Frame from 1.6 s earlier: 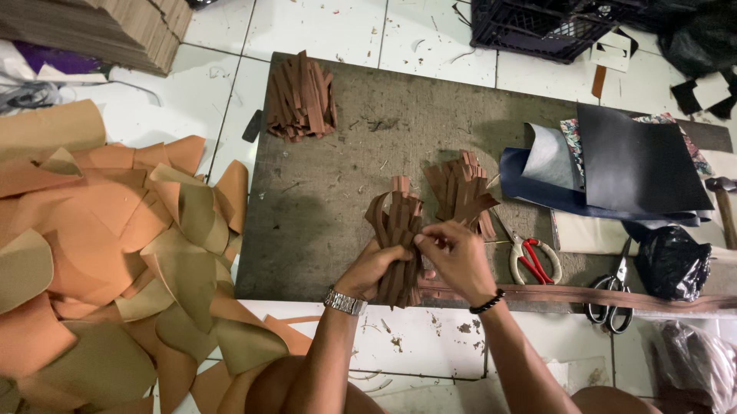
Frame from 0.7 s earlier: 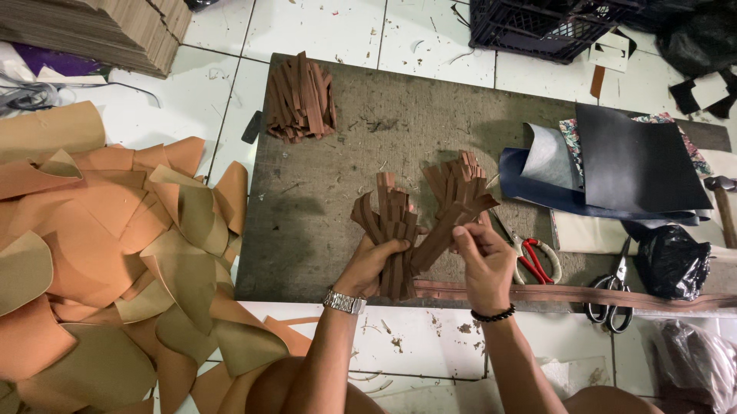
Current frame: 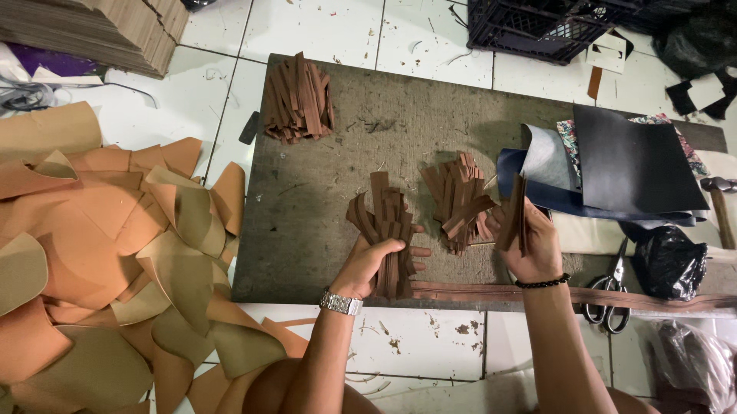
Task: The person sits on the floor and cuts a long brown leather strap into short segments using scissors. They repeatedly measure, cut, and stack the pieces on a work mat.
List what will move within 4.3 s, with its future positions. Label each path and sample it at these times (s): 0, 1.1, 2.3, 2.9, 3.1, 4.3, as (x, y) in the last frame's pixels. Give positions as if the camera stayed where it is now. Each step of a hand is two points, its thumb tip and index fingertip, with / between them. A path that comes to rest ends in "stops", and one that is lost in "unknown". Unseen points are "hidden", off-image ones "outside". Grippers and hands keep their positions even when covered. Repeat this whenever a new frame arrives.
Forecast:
left hand: (408, 245)/(416, 229) (410, 246)/(409, 227) (410, 249)/(419, 222) (408, 239)/(415, 224) (411, 246)/(415, 232) (405, 248)/(408, 242)
right hand: (522, 200)/(522, 215) (414, 229)/(420, 229) (485, 201)/(492, 191) (424, 245)/(425, 250) (434, 243)/(434, 245) (455, 226)/(457, 220)

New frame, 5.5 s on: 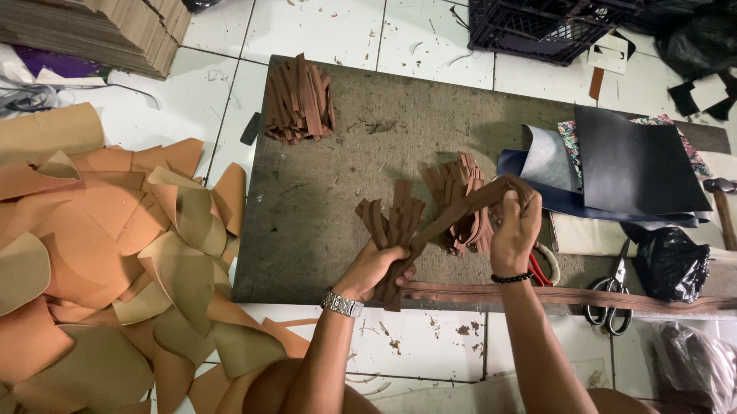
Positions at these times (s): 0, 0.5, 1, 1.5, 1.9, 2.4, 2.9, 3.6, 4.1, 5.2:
bundle of short brown strips: (393, 238) (390, 234) (389, 233) (382, 229) (382, 229) (399, 241) (413, 258) (424, 252) (401, 251) (399, 246)
left hand: (412, 252)/(416, 253) (405, 250)/(411, 250) (405, 249)/(411, 247) (408, 237)/(415, 220) (401, 244)/(406, 210) (408, 253)/(415, 238) (422, 279)/(425, 288) (421, 258)/(422, 273) (410, 242)/(416, 251) (427, 246)/(436, 240)
right hand: (515, 195)/(511, 192) (515, 186)/(512, 179) (490, 185)/(514, 177) (412, 253)/(414, 249) (449, 229)/(446, 225) (435, 225)/(433, 218) (434, 228)/(422, 229) (441, 225)/(440, 227) (484, 197)/(483, 194) (432, 229)/(431, 231)

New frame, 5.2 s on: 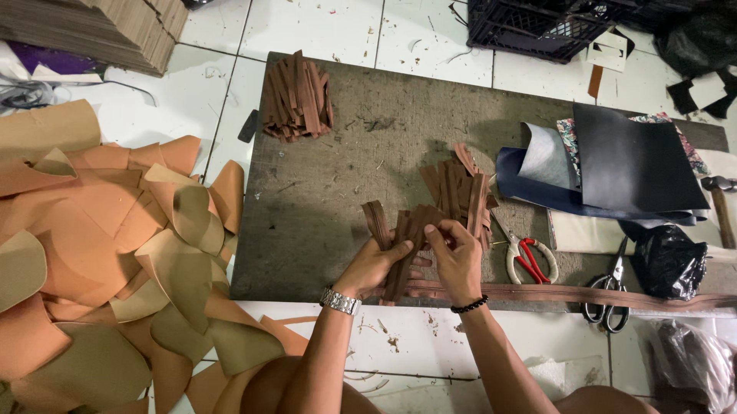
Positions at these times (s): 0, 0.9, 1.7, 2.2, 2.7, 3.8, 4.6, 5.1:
bundle of short brown strips: (398, 245) (388, 240) (381, 235) (381, 236) (364, 226) (417, 255) hidden hidden
left hand: (427, 245)/(436, 239) (398, 237)/(411, 221) (396, 230)/(404, 219) (386, 217)/(401, 211) (372, 216)/(384, 208) (429, 277)/(434, 291) (407, 241)/(416, 225) (400, 241)/(409, 224)
right hand: (431, 228)/(431, 230) (496, 230)/(495, 228) (399, 258)/(407, 259) (415, 253)/(412, 253) (470, 233)/(472, 227) (443, 234)/(433, 243) (434, 194)/(485, 172) (432, 188)/(458, 170)

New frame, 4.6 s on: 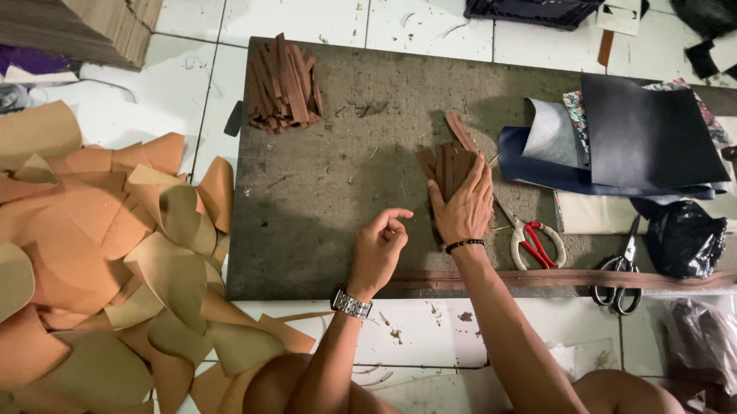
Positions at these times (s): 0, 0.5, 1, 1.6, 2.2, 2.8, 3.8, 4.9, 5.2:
pile of short brown strips: (454, 182) (450, 183) (454, 186) (449, 181) (434, 179) (425, 176) (379, 82) (364, 94) (364, 94)
single short brown strip: hidden hidden (405, 191) (405, 191) (405, 191) hidden (383, 177) (391, 148) hidden
left hand: (402, 236)/(410, 218) (395, 236)/(403, 217) (385, 232)/(394, 215) (385, 228)/(392, 211) (382, 229)/(390, 210) (392, 240)/(398, 223) (387, 232)/(392, 216) (382, 233)/(392, 222) (378, 232)/(388, 216)
right hand: (430, 183)/(483, 158) (427, 177)/(455, 155) (483, 149)/(479, 142) (411, 201)/(480, 175) (407, 189)/(462, 159) (409, 189)/(437, 172) (368, 87)/(384, 67) (376, 162)/(384, 165) (366, 75)/(377, 77)

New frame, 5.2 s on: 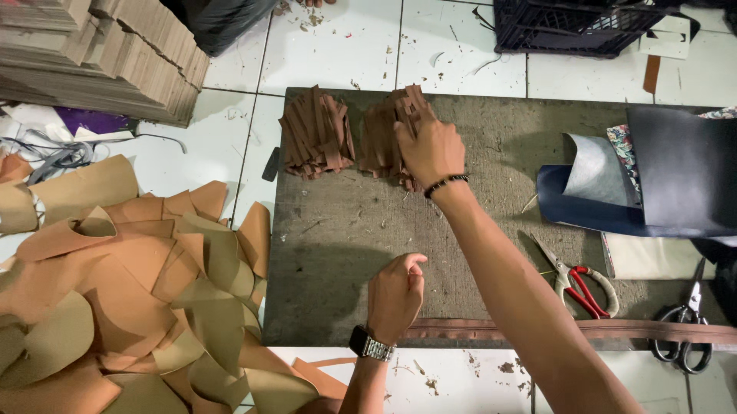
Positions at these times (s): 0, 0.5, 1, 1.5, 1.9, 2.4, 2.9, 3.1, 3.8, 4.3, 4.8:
left hand: (414, 278)/(425, 262) (447, 296)/(451, 288) (439, 363)/(438, 328) (437, 403)/(452, 367) (467, 408)/(478, 389) (469, 413)/(481, 385) (466, 396)/(469, 345) (465, 392)/(474, 342) (467, 392)/(483, 343) (459, 382)/(479, 338) (465, 391)/(486, 347)
right hand: (401, 125)/(412, 124) (502, 393)/(498, 391) (491, 390)/(486, 382) outside/(494, 409) outside/(484, 412) outside/(543, 402) (626, 383)/(622, 348) (627, 363)/(623, 332) (520, 384)/(523, 342) (545, 352)/(537, 344) (631, 342)/(626, 338)

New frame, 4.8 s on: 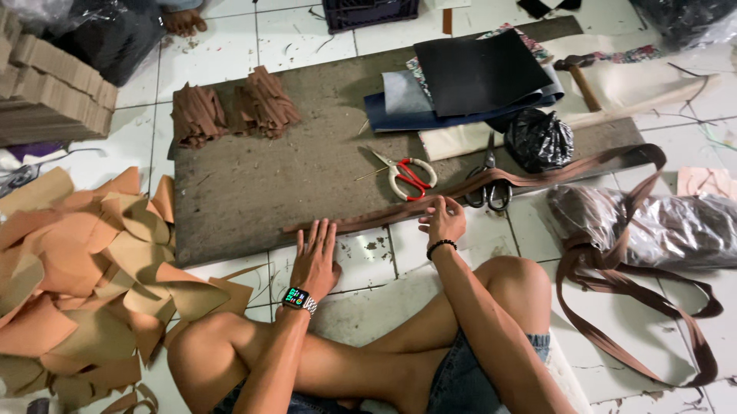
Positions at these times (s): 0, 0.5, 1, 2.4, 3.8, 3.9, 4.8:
long brown strap: (489, 175) (489, 169) (500, 168) (505, 180) (478, 212) stops
left hand: (333, 266)/(334, 225) (330, 270)/(327, 227) (343, 261)/(340, 220) (347, 248)/(353, 219) (354, 254)/(354, 220) stops
right hand: (438, 197)/(445, 201) (449, 190)/(453, 191) (466, 180)/(471, 182) (491, 187)/(488, 193) (377, 249)/(371, 214) stops

